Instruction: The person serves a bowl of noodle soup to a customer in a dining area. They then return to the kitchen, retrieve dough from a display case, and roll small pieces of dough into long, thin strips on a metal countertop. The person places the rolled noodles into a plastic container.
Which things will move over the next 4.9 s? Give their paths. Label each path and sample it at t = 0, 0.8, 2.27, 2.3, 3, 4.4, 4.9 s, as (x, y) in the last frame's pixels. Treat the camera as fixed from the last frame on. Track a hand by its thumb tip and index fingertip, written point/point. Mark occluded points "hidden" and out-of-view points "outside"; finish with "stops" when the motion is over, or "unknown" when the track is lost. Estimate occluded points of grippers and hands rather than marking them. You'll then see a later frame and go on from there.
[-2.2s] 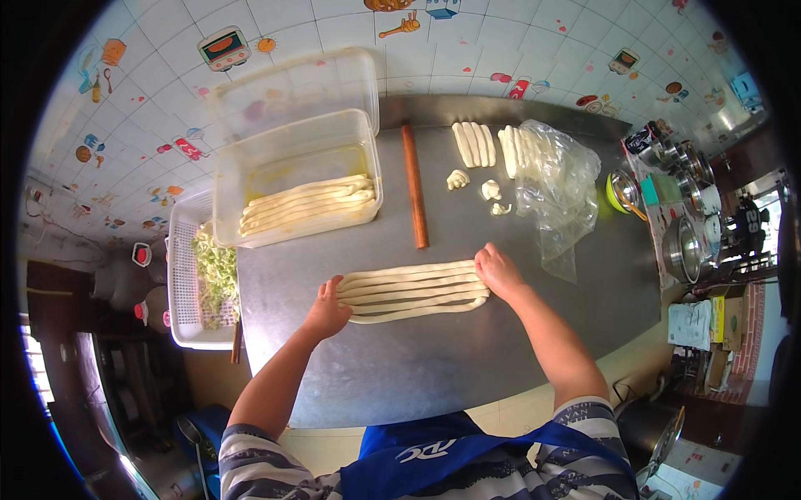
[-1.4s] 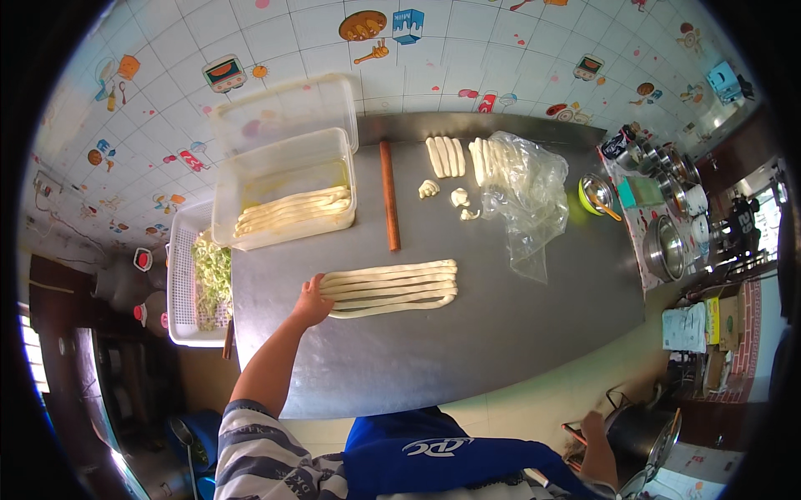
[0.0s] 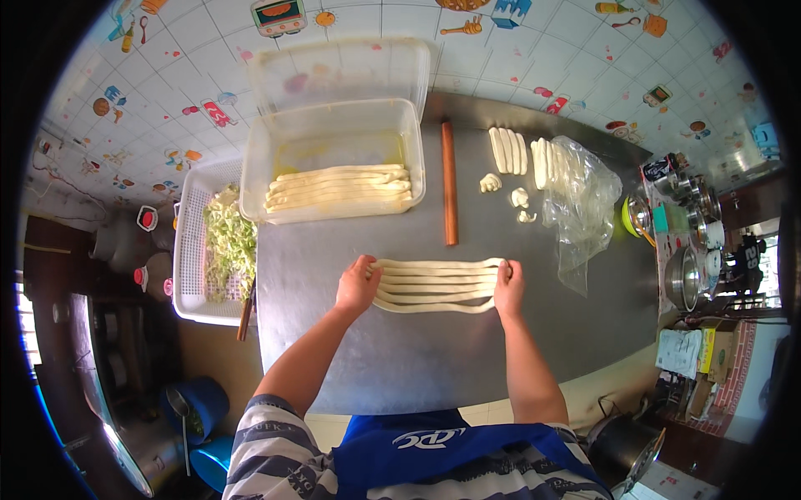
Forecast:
bunch of long dough strips: (437, 285) (336, 153) (328, 150) (328, 150) (328, 150) hidden hidden
steel and green bowl with orange brush: (636, 216) (636, 216) (633, 217) (633, 216) (518, 275) (321, 325) (320, 341)
left hand: (380, 270)/(376, 264) (289, 153)/(286, 146) (399, 331)/(411, 308) (399, 331)/(411, 308) (422, 314)/(426, 295) (236, 466)/(243, 469) (185, 405)/(187, 409)
right hand: (504, 262)/(506, 265) (391, 128)/(399, 122) (626, 229)/(628, 233) (626, 229)/(629, 232) (538, 289)/(542, 270) (352, 314)/(352, 317) (251, 353)/(251, 350)

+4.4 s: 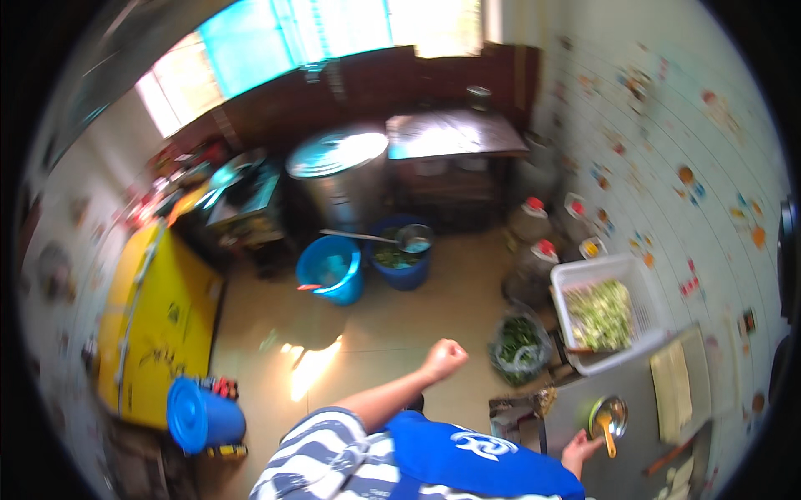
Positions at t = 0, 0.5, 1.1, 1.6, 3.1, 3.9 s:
large clear plastic oil jug: (531, 275) (531, 275) (534, 263) (533, 268) (547, 231) (538, 206)
red jug cap: (546, 249) (546, 249) (544, 254) hidden (526, 237) (467, 159)
left hand: (464, 354)/(458, 360) (482, 281)/(475, 282) (535, 262)/(538, 262) (535, 271)/(542, 270) (536, 214)/(535, 218) (475, 229)/(474, 238)
right hand: (600, 433)/(591, 432) (558, 361)/(558, 360) (537, 319)/(534, 321) (521, 312)/(518, 313) (531, 273)/(538, 267) (543, 209)/(544, 215)

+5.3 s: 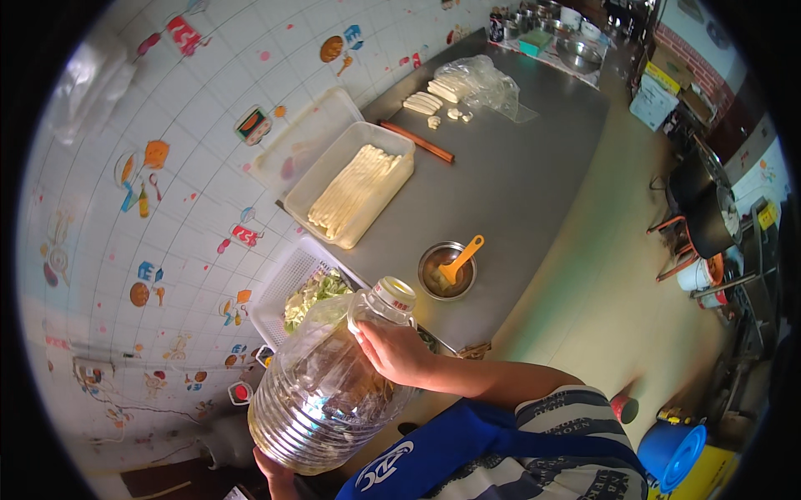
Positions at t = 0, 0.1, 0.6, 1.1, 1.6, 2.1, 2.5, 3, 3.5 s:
large clear plastic oil jug: (332, 385) (332, 379) (330, 369) (314, 377) (325, 368) (322, 370) (322, 370) (326, 371) (361, 359)
left hand: (257, 440)/(270, 423) (253, 436)/(266, 419) (236, 427)/(251, 412) (225, 424)/(241, 414) (213, 425)/(230, 414) (208, 427)/(225, 416) (210, 428)/(226, 416) (220, 432)/(236, 421) (296, 432)/(306, 414)
right hand: (360, 339)/(359, 330) (371, 330)/(372, 323) (389, 309)/(393, 306) unknown

